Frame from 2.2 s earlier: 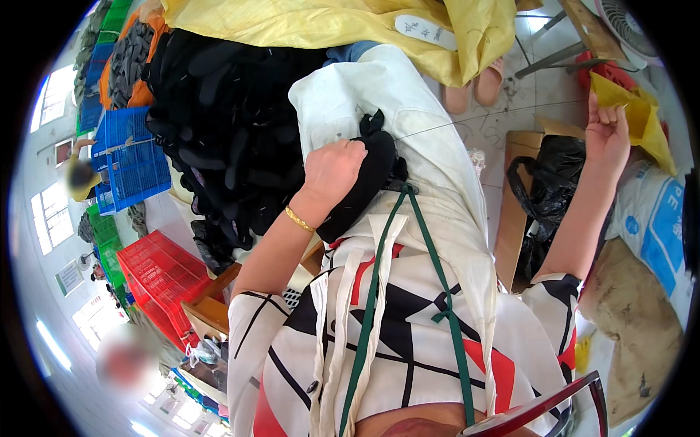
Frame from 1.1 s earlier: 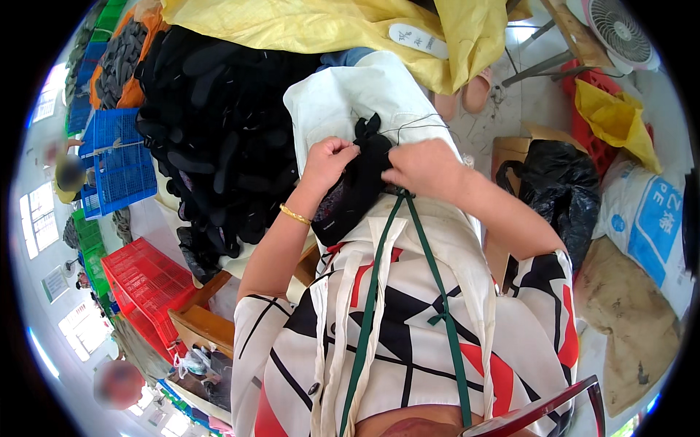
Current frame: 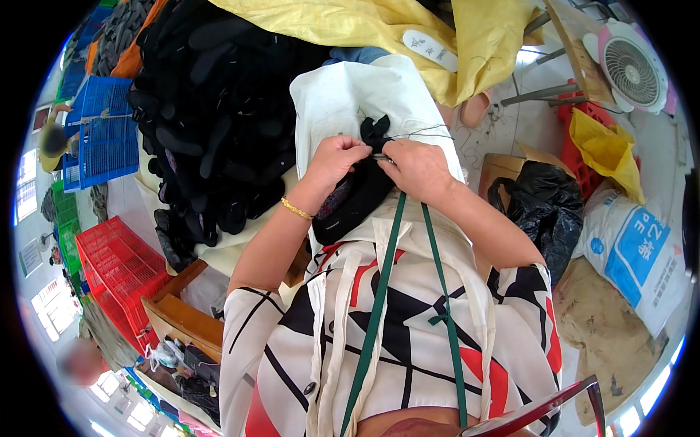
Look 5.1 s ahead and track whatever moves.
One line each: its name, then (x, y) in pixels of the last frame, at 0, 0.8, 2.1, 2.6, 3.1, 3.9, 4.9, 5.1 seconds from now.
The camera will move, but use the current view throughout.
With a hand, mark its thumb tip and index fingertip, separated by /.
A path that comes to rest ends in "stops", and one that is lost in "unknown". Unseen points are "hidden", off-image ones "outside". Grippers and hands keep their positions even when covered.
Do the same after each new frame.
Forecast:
black cloth shoe: (355, 194) (365, 191) (347, 166) (375, 139) (357, 133) (334, 153) (357, 32) hidden
small metal scissors: (384, 160) (401, 191) stops
left hand: (370, 148)/(368, 153) (376, 179)/(361, 182) (353, 168)/(345, 179) (350, 137)/(373, 136) (337, 133)/(358, 128) (314, 123)/(313, 117) (294, 130)/(296, 126) (322, 136)/(324, 133)
right hand: (384, 165)/(392, 157) (419, 165)/(420, 161) (380, 159)/(391, 160) (392, 98)/(385, 110) (371, 103)/(380, 109) (326, 117)/(338, 122) (384, 25)/(388, 39) outside

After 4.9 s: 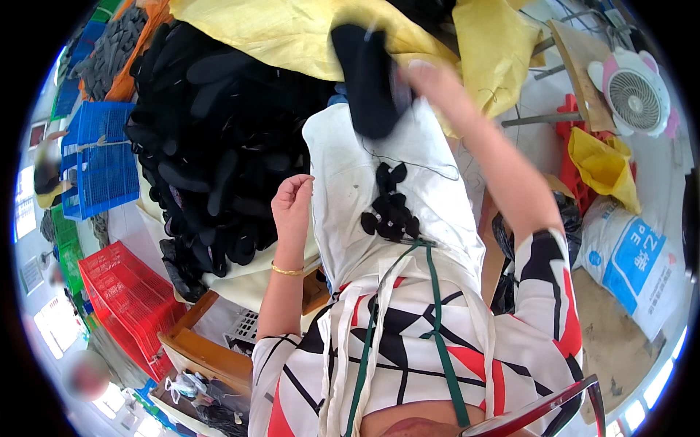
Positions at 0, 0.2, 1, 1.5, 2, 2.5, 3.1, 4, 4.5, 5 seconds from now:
black fabric bow: hidden (389, 176) (379, 186) (374, 206) (378, 219) (382, 229) (387, 229) (356, 204) (348, 201) (395, 171)
needle with black thread: (416, 164) (416, 164) (416, 164) (400, 148) (399, 156) (396, 157) (394, 157) (402, 176) (423, 155) (421, 151)
left hand: (310, 182)/(311, 179) (338, 189)/(339, 185) (381, 198)/(379, 184) (366, 211)/(367, 200) (373, 225)/(372, 210) (375, 231)/(377, 219) (381, 238)/(379, 226) (351, 211)/(349, 204) (357, 200)/(353, 198) (255, 179)/(259, 182)
right hand: (399, 72)/(401, 84) (432, 6)/(419, 24) (394, 184)/(389, 183) (402, 192)/(396, 190) (399, 216)/(390, 212) (393, 221)/(386, 220) (389, 224)/(384, 211) (472, 132)/(469, 144) (445, 146)/(443, 135) (404, 168)/(402, 165)

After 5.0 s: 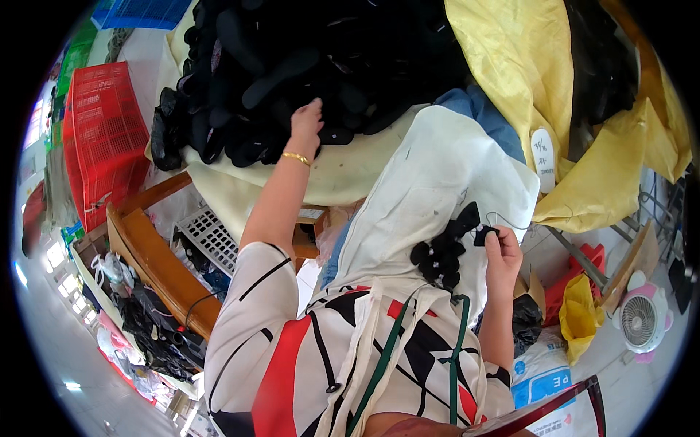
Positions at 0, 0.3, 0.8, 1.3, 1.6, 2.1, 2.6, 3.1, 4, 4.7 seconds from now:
black cloth shoe: hidden hidden (423, 220) (422, 231) (419, 234) (420, 232) (422, 232) (418, 228) (411, 228) (463, 238)
black fabric bow: (482, 235) (483, 235) (514, 240) (479, 237) (473, 248) (473, 248) (473, 248) (473, 248) hidden (456, 267)
needle with black thread: (501, 221) (503, 220) (505, 227) (506, 234) (493, 242) (491, 244) (488, 243) (488, 242) (497, 243) (487, 259)
left hand: (319, 99)/(318, 103) (320, 73)/(320, 81) (364, 261)/(368, 261) (428, 258)/(431, 235) (435, 236)/(438, 228) (433, 235)/(433, 226) (435, 236)/(433, 229) (427, 231)/(425, 230) (419, 230)/(419, 236) (454, 273)/(454, 248)
right hand: (487, 235)/(487, 230) (489, 237)/(488, 232) (522, 248)/(518, 244) (479, 247)/(475, 240) (432, 260)/(433, 254) (439, 252)/(437, 246) (439, 251)/(435, 248) (436, 247)/(437, 244) (473, 224)/(468, 221) (569, 297)/(570, 296)

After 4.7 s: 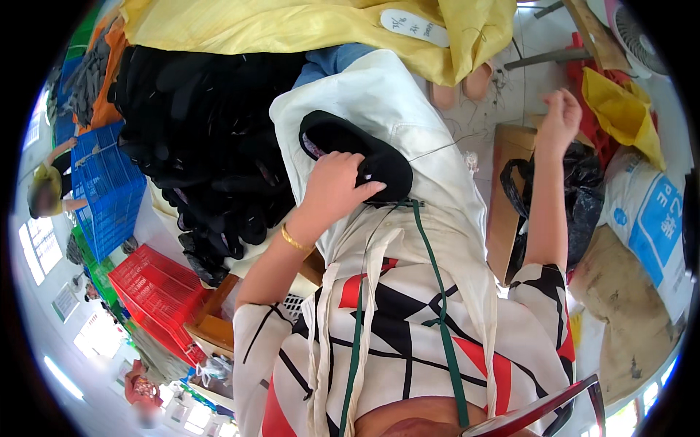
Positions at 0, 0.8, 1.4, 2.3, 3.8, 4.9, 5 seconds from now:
black cloth shoe: (357, 151) (352, 151) (350, 150) (350, 137) (352, 141) (343, 158) (345, 158)
black fabric bow: (369, 176) (366, 177) (366, 177) (380, 179) (374, 183) (351, 195) (353, 197)
needle with black thread: (448, 144) (424, 147) (422, 146) (422, 146) (418, 148) (374, 140) (388, 131)
left hand: (379, 182)/(364, 165) (355, 176)/(364, 177) (356, 177)/(362, 174) (380, 175)/(379, 175) (384, 187)/(380, 180) (355, 200)/(356, 194) (356, 201)/(356, 194)
right hand: (557, 93)/(560, 92) (389, 180)/(383, 175) (388, 180)/(382, 175) (388, 178)/(389, 175) (456, 93)/(453, 109) (367, 170)/(368, 167) (372, 171)/(372, 168)

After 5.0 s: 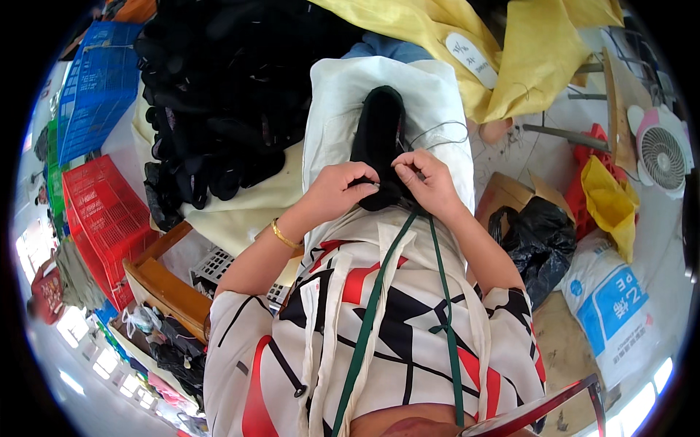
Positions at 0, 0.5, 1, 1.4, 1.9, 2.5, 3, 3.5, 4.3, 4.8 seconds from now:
black fabric bow: (373, 185) (382, 197) (382, 194) (383, 196) (383, 198) (375, 196) (380, 197) stops
needle with black thread: (429, 138) (429, 150) (431, 148) (432, 148) (442, 141) (440, 136) (424, 151) (426, 147) stops
left hand: (373, 190)/(374, 183) (369, 204)/(374, 193) (373, 204)/(373, 193) (373, 205)/(374, 193) (374, 205)/(378, 195) (371, 201)/(376, 190) (376, 201)/(378, 192) (372, 200)/(372, 188) (370, 203)/(371, 192) (369, 206)/(377, 194)
right hand: (398, 167)/(398, 164) (397, 187)/(394, 184) (398, 187)/(392, 183) (394, 185)/(389, 179) (376, 174)/(378, 169) (500, 97)/(489, 106) (437, 139)/(432, 132) (399, 203)/(395, 197) (392, 201)/(393, 194) (385, 187)/(386, 184)

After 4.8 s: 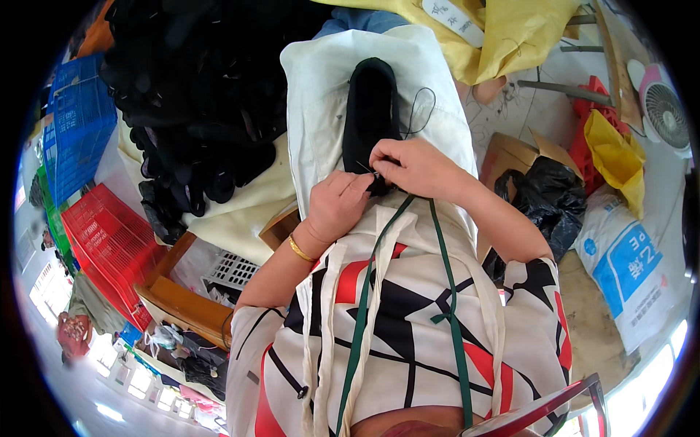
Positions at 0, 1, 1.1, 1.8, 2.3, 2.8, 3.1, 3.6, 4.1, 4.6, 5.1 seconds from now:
needle with black thread: (417, 117) (415, 119) (419, 117) hidden hidden (379, 127) (396, 136) (389, 108) (397, 139) (420, 91) hidden
left hand: (365, 191)/(371, 178) (373, 182)/(375, 170) (374, 182)/(375, 170) (376, 179)/(376, 168) (378, 177)/(376, 166) (374, 176)/(373, 167) stops
right hand: (378, 169)/(379, 165) (455, 69)/(447, 75) (418, 100)/(417, 100) (381, 103)/(387, 100) (349, 79)/(352, 88) (394, 148)/(385, 141) (402, 164)/(398, 160) (403, 131)/(397, 126) (407, 163)/(407, 158) (515, 13)/(492, 15) (476, 66)/(474, 51)

